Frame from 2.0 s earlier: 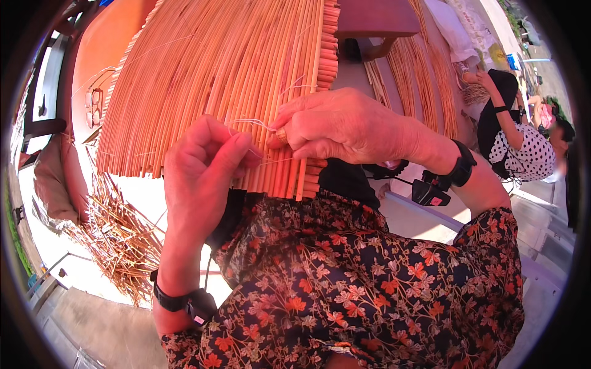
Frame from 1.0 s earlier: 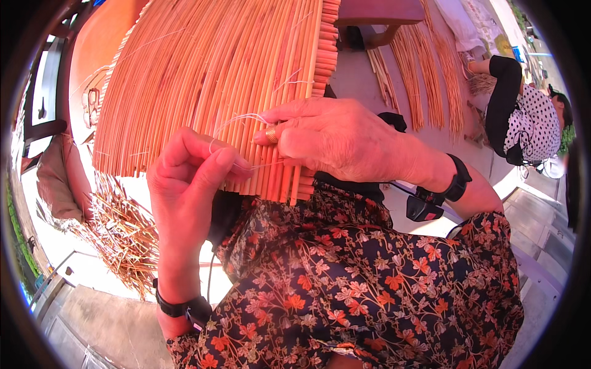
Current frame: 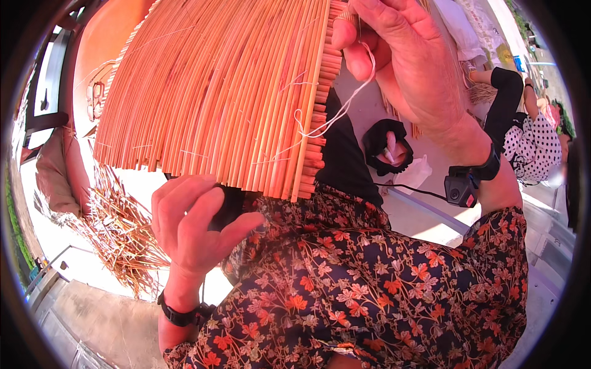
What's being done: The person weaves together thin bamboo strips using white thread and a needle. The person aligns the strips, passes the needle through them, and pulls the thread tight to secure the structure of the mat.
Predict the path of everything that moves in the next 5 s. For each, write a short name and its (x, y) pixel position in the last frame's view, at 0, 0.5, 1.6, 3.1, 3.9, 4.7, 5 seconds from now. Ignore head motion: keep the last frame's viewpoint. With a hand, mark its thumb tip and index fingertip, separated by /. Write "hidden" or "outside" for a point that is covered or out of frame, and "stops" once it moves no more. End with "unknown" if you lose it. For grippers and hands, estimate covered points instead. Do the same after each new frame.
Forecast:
bamboo strip mat: (226, 88) (218, 93) (217, 93) (216, 94) (217, 93) (192, 88) (60, 40)
metal sewing needle: hidden (260, 100) (272, 147) (279, 148) (280, 147) hidden hidden
white thread: (344, 109) (280, 117) (266, 103) (259, 113) (258, 111) hidden hidden
left hand: (253, 201)/(222, 188) (261, 177)/(268, 157) (271, 183)/(279, 179) (272, 183)/(280, 175) (273, 181)/(281, 174) (271, 178)/(278, 169) (124, 133)/(85, 75)
right hand: (359, 8)/(353, 6) (285, 94)/(286, 93) (295, 141)/(289, 134) (299, 136)/(292, 131) (300, 140)/(302, 129) (299, 134)/(292, 115) (99, 24)/(112, 37)

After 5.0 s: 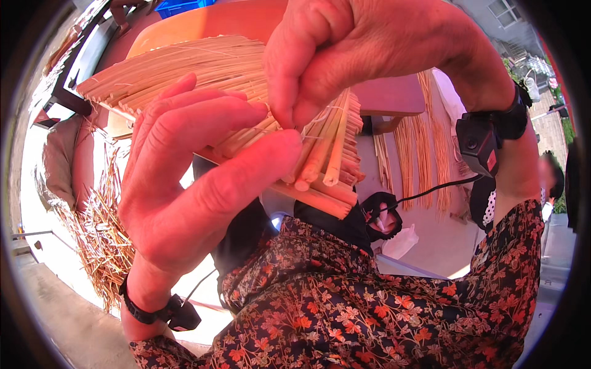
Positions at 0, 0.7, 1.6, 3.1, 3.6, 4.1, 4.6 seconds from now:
bamboo strip mat: (231, 78) outside outside outside outside outside outside
right hand: (304, 119)/(296, 125) outside unknown

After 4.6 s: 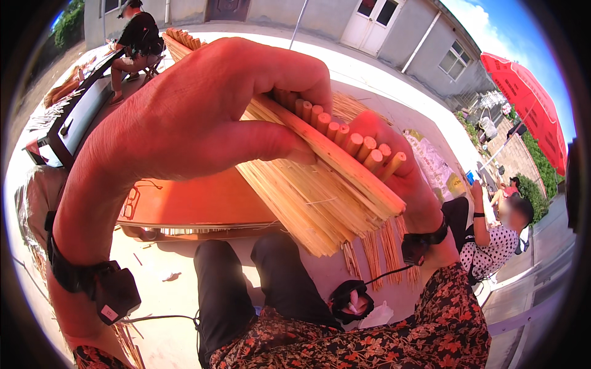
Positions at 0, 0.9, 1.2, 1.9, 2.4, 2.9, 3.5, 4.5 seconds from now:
bamboo strip mat: (309, 184) (316, 171) (315, 182) (321, 283) (326, 287) (318, 282) (316, 280) (314, 271)
white thread: hidden hidden hidden (330, 305) (332, 304) (320, 311) (311, 313) (310, 308)
left hand: (275, 149)/(299, 117) (293, 134)/(312, 103) (264, 154)/(293, 112) (323, 332)/(340, 324) (335, 333)/(349, 326) (321, 328)/(339, 321) (325, 326)/(339, 319) (324, 320)/(337, 311)
right hand: (397, 203)/(342, 137) (378, 196)/(345, 92) (364, 236)/(356, 114) (346, 331)/(342, 313) (344, 334)/(343, 324) (346, 330)/(349, 328) (376, 292)/(370, 296) (335, 308)/(339, 308)

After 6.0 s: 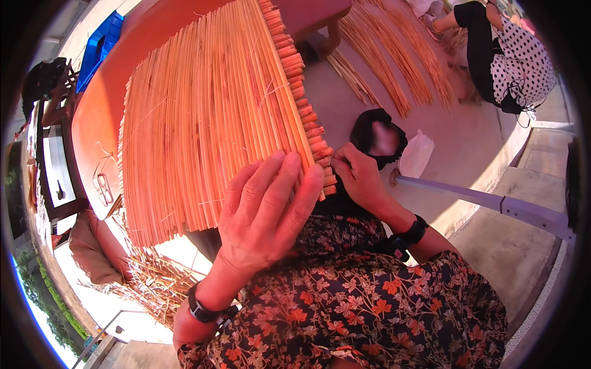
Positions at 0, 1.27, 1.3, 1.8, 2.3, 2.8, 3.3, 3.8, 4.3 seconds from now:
bamboo strip mat: (212, 125) hidden hidden hidden hidden hidden hidden hidden (56, 146)

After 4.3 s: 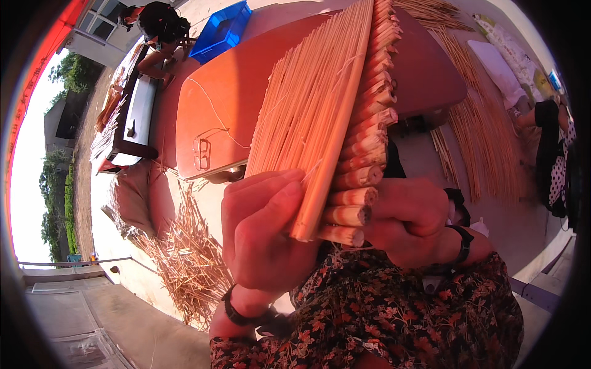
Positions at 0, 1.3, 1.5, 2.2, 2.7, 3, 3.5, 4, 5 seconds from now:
bamboo strip mat: (319, 115) (405, 141) (409, 110) (391, 127) (409, 136) (409, 135) (402, 136) (402, 137) (398, 139)
white thread: (356, 249) (409, 174) (396, 143) (391, 182) (406, 195) (413, 193) (412, 200) (411, 203) (412, 196)
left hand: (322, 196)/(291, 185) (404, 216)/(429, 197) (395, 188)/(410, 156) (402, 224)/(424, 223) (441, 223)/(448, 218) (445, 223)/(451, 217) (454, 238)/(452, 213) (444, 228)/(448, 214) (421, 221)/(439, 211)
right hand: (351, 222)/(336, 212) (424, 216)/(420, 206) (414, 198)/(408, 182) (410, 212)/(406, 191) (416, 216)/(401, 202) (427, 223)/(418, 200) (413, 225)/(420, 200) (412, 225)/(415, 211) (443, 203)/(424, 190)

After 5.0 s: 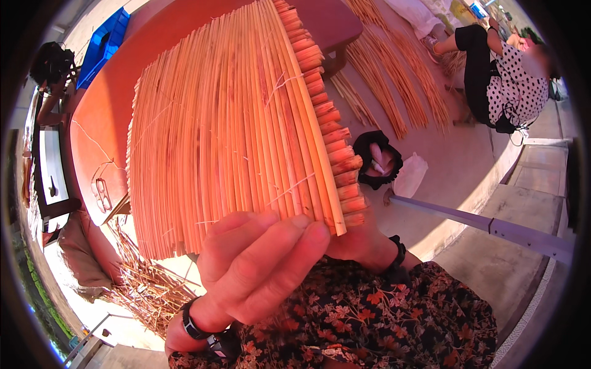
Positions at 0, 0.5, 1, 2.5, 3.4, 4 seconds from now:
bamboo strip mat: (231, 129) (224, 141) (197, 146) (175, 186) (180, 190) (173, 205)
white thread: (292, 188) (287, 183) (254, 189) (223, 254) (232, 265) (182, 225)
left hand: (306, 228)/(322, 220) (288, 233)/(306, 214) (256, 240)/(262, 225) (227, 256)/(248, 269) (226, 255)/(248, 277) (226, 254)/(245, 269)
right hand: (341, 184)/(308, 174) (355, 177)/(291, 165) (312, 173)/(305, 148) (228, 265)/(227, 258) (212, 231)/(206, 238) (137, 206)/(148, 212)

